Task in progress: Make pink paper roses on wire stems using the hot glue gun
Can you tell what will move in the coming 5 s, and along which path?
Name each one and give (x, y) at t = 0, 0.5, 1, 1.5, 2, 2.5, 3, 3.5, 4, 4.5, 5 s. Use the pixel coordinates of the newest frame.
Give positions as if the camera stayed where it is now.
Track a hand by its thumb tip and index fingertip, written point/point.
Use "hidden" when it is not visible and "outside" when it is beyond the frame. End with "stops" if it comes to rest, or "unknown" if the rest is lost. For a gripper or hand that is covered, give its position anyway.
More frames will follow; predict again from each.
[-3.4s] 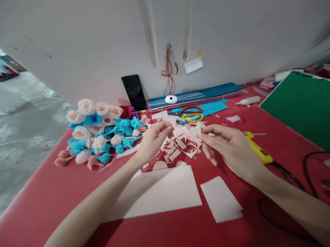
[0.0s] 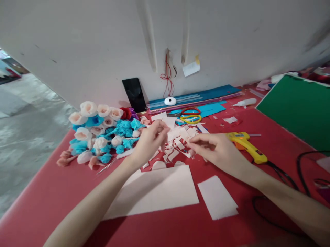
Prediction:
wire stem with rolled pink paper bud: (188, 143) (197, 192) (197, 192) (197, 194) (198, 193) (194, 184) (179, 164) hidden hidden hidden (199, 153)
pink paper petal: (179, 164) (183, 167) (185, 169) (184, 170) (181, 166) (176, 163) (175, 167) (182, 163) (184, 162) (186, 162) (197, 155)
left hand: (167, 130)/(169, 135) (179, 169)/(182, 167) (179, 168)/(183, 167) (178, 170)/(184, 167) (172, 161)/(177, 162) (171, 159)/(175, 158) (171, 162)/(172, 154) (170, 162)/(173, 144) (168, 174)/(172, 174) (148, 147)/(154, 177) (192, 163)/(203, 153)
right hand: (189, 145)/(189, 151) (203, 192)/(210, 194) (203, 192)/(210, 193) (203, 191)/(211, 195) (197, 191)/(210, 193) (196, 182)/(202, 187) (181, 169)/(183, 172) (186, 161)/(185, 166) (186, 161)/(186, 163) (187, 161)/(187, 164) (201, 160)/(202, 168)

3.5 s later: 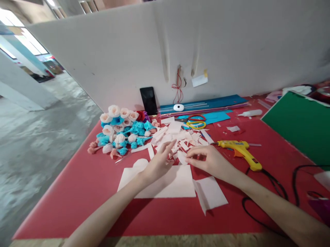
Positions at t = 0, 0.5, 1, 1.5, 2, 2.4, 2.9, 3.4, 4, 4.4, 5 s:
wire stem with rolled pink paper bud: hidden hidden hidden (195, 151) (204, 153) (201, 151) (199, 151) (197, 149) (202, 149) stops
pink paper petal: (183, 158) (184, 157) (185, 157) (190, 150) (200, 139) (199, 139) (200, 145) (199, 142) (208, 139) (210, 140) (210, 142)
left hand: (175, 159)/(178, 145) (172, 168)/(175, 168) (158, 145)/(161, 168) (190, 157)/(198, 152) (195, 146)/(208, 140) (195, 148)/(207, 145) (203, 154)/(210, 153) (200, 149)/(206, 152) (198, 150)/(205, 152) (197, 149)/(205, 151) (198, 150)/(208, 157)
right hand: (187, 159)/(186, 162) (187, 158)/(187, 161) (187, 159)/(187, 161) (195, 156)/(196, 162) (199, 156)/(202, 157) (196, 154)/(202, 159) (195, 157)/(198, 159) (197, 154)/(195, 160) (198, 156)/(199, 161) stops

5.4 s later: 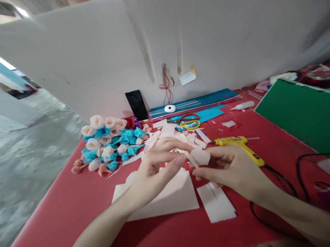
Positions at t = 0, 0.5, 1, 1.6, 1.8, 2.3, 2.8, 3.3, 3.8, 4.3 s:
wire stem with rolled pink paper bud: (193, 162) (189, 159) (188, 157) (188, 156) (189, 156) (187, 172) (189, 168) (188, 164) (180, 169) (178, 169)
pink paper petal: (200, 157) (195, 156) (195, 153) (196, 152) (196, 152) (192, 170) (191, 164) (188, 160) (179, 165) (177, 165)
left hand: (186, 157)/(200, 171) (187, 160)/(191, 160) (188, 156)/(192, 159) (189, 156)/(193, 160) (190, 157)/(192, 162) (190, 174)/(193, 173) (185, 168)/(195, 167) (185, 164)/(195, 163) (182, 169)/(186, 170) (181, 169)/(185, 169)
right hand: (191, 171)/(197, 174) (192, 173)/(192, 173) (192, 169)/(191, 172) (190, 169)/(191, 169) (193, 163)/(194, 172) (195, 179)/(195, 183) (197, 175)/(195, 174) (203, 164)/(206, 164) unknown

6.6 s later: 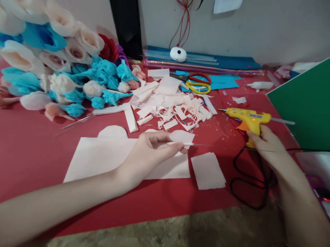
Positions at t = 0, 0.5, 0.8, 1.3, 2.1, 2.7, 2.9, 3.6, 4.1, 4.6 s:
wire stem with rolled pink paper bud: (186, 144) (195, 159) (194, 160) (195, 160) (179, 129) (182, 131) (186, 132) (181, 127) (182, 130) (178, 132)
pink paper petal: (182, 137) (192, 152) (193, 151) (194, 150) (175, 124) (177, 125) (178, 127) (172, 125) (173, 128) (173, 128)
left hand: (183, 143)/(184, 151) (192, 160)/(197, 167) (192, 161)/(196, 167) (192, 159)/(197, 168) (174, 131)/(174, 139) (177, 134)/(177, 139) (177, 135)/(176, 142) (173, 130)/(175, 137) (174, 133)/(177, 140) (173, 132)/(176, 140)
right hand: (245, 131)/(254, 132) (201, 168)/(205, 166) (199, 161)/(204, 165) (202, 160)/(205, 162) (204, 144)/(199, 149) (178, 150)/(174, 143) (175, 148)/(173, 147) (198, 121)/(201, 124) (208, 107)/(205, 100) (248, 123)/(255, 120)

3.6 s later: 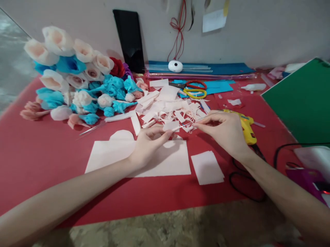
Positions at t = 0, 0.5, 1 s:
right hand: (194, 122)/(197, 125) (203, 110)/(200, 104) (243, 122)/(250, 119)

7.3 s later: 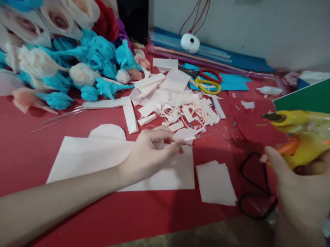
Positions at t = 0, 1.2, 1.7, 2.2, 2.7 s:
yellow hot glue gun: (308, 132) (258, 136) stops
right hand: (255, 148)/(292, 138) (195, 145)/(197, 145) (193, 146)/(195, 146) (191, 146)/(195, 146) (193, 140)/(196, 131)

